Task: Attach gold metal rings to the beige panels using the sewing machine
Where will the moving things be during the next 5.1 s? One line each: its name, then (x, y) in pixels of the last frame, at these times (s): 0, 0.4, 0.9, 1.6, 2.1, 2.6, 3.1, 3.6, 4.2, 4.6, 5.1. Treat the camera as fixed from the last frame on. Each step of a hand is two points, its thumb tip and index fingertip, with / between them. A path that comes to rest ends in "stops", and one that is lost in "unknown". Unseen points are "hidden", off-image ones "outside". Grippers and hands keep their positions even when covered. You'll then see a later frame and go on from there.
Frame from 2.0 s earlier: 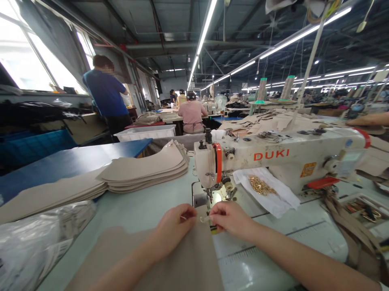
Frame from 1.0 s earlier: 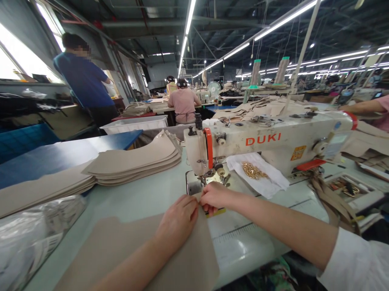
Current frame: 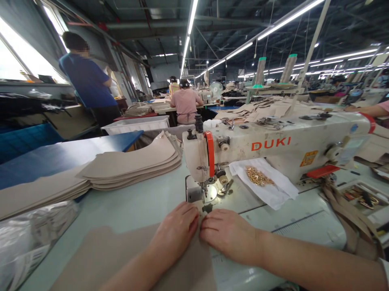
beige panel: (140, 260) (140, 257) (141, 256) (142, 257) (141, 260) (140, 261) (157, 231) (158, 228) (152, 239) (154, 234) (155, 233)
left hand: (197, 216)/(198, 225) (199, 216)/(200, 223) (201, 215)/(201, 222) (201, 215)/(200, 223) (198, 216)/(203, 222) (198, 221)/(204, 219) (204, 198)/(210, 199) (204, 196)/(208, 197) (202, 203)/(207, 197) (201, 204)/(206, 196) (201, 202)/(205, 195)
right hand: (203, 242)/(205, 240) (204, 242)/(204, 243) (204, 242)/(203, 242) (204, 242)/(204, 241) (204, 233)/(204, 232) (206, 232)/(206, 229) (211, 210)/(208, 208) (211, 209)/(207, 208) (210, 214)/(210, 215) (211, 213)/(211, 214) (212, 211)/(212, 214)

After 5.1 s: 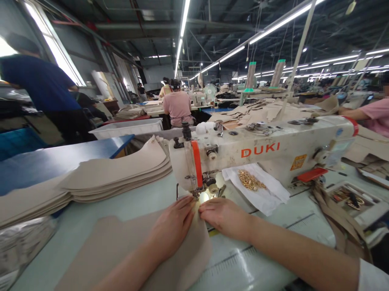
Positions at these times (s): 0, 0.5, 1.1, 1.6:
beige panel: (141, 251) (142, 249) (115, 278) (49, 147)
left hand: (192, 212)/(197, 203) (192, 211)/(196, 203) (160, 289)/(174, 258) (25, 173)/(56, 150)
right hand: (203, 220)/(204, 224) (203, 221)/(203, 224) (190, 252)/(190, 251) (194, 245)/(195, 248)

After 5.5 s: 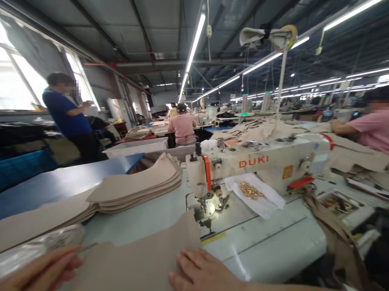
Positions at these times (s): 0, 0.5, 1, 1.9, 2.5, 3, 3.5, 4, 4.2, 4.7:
beige panel: (140, 263) (151, 239) (153, 239) (139, 260) (137, 269) stops
gold metal ring: hidden hidden hidden (226, 210) (200, 227) (195, 228) (195, 230) (194, 236) (194, 234) (194, 230)
small beige fabric strip: hidden hidden hidden hidden (195, 228) (192, 229) (191, 233) (196, 237) (196, 234) (197, 229)
right hand: outside/(173, 274) (247, 190)/(243, 191) (234, 184)/(237, 185) (227, 213)/(227, 211) (198, 224)/(200, 225) (193, 230)/(200, 230) (193, 230)/(198, 230) (195, 246)/(197, 234) (202, 235)/(199, 236) (203, 233)/(201, 235)

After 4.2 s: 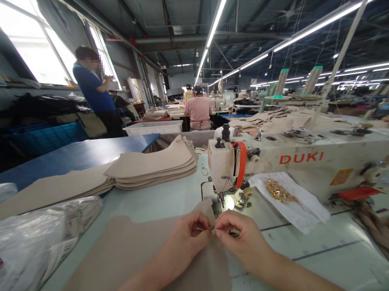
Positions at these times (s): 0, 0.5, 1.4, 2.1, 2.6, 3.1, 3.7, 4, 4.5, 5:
beige panel: (149, 252) (149, 252) (149, 252) (151, 260) (168, 269) (168, 272) (150, 268) (151, 267) (153, 264) (154, 262)
gold metal ring: (211, 230) (211, 227) (209, 226) (210, 223) hidden hidden hidden hidden hidden hidden
small beige fabric strip: (213, 231) (214, 226) (213, 225) (216, 223) hidden hidden hidden hidden hidden hidden
left hand: (206, 235)/(207, 233) (213, 230)/(207, 225) (208, 226)/(206, 225) (205, 240)/(208, 221) (217, 234)/(215, 234) (219, 234)/(220, 229) (210, 226)/(216, 234) (209, 225)/(215, 234) (212, 223)/(216, 232) (214, 223)/(217, 232)
right hand: (220, 234)/(217, 236) (221, 232)/(219, 234) (220, 229)/(217, 232) (222, 227)/(220, 229) (215, 233)/(222, 235) (216, 234)/(222, 234) (219, 224)/(220, 227) (222, 223)/(220, 227) (234, 261)/(230, 253) (224, 251)/(222, 251)

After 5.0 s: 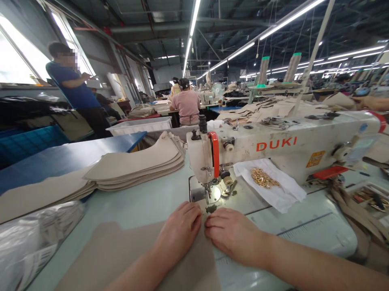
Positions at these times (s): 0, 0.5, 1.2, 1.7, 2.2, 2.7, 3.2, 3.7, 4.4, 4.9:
beige panel: (141, 258) (144, 256) (143, 256) (141, 259) (148, 250) (158, 232) (159, 230) (156, 236) (157, 229) (158, 229)
left hand: (200, 214)/(202, 222) (203, 214)/(204, 219) (204, 213)/(205, 220) (203, 217)/(207, 218) (205, 209)/(209, 210) (208, 196)/(212, 199) (207, 194)/(212, 197) (207, 199)/(211, 196) stops
right hand: (209, 239)/(208, 239) (209, 239)/(207, 239) (210, 238)/(206, 237) (210, 232)/(208, 230) (212, 225)/(211, 223) (215, 211)/(212, 208) (215, 209)/(212, 207) (216, 213)/(213, 211) stops

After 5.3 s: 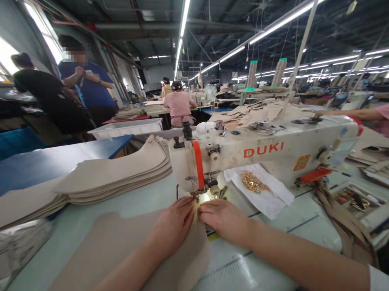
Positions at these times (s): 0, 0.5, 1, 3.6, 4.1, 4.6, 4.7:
beige panel: (139, 250) outside (85, 271) (106, 172) stops
left hand: (193, 210)/(199, 204) (177, 249)/(188, 233) outside outside outside outside outside/(63, 262)
right hand: (202, 224)/(202, 223) (191, 254)/(189, 248) (191, 258)/(181, 249) outside/(155, 290) (179, 285)/(156, 283) outside/(153, 285) (174, 284)/(155, 277)

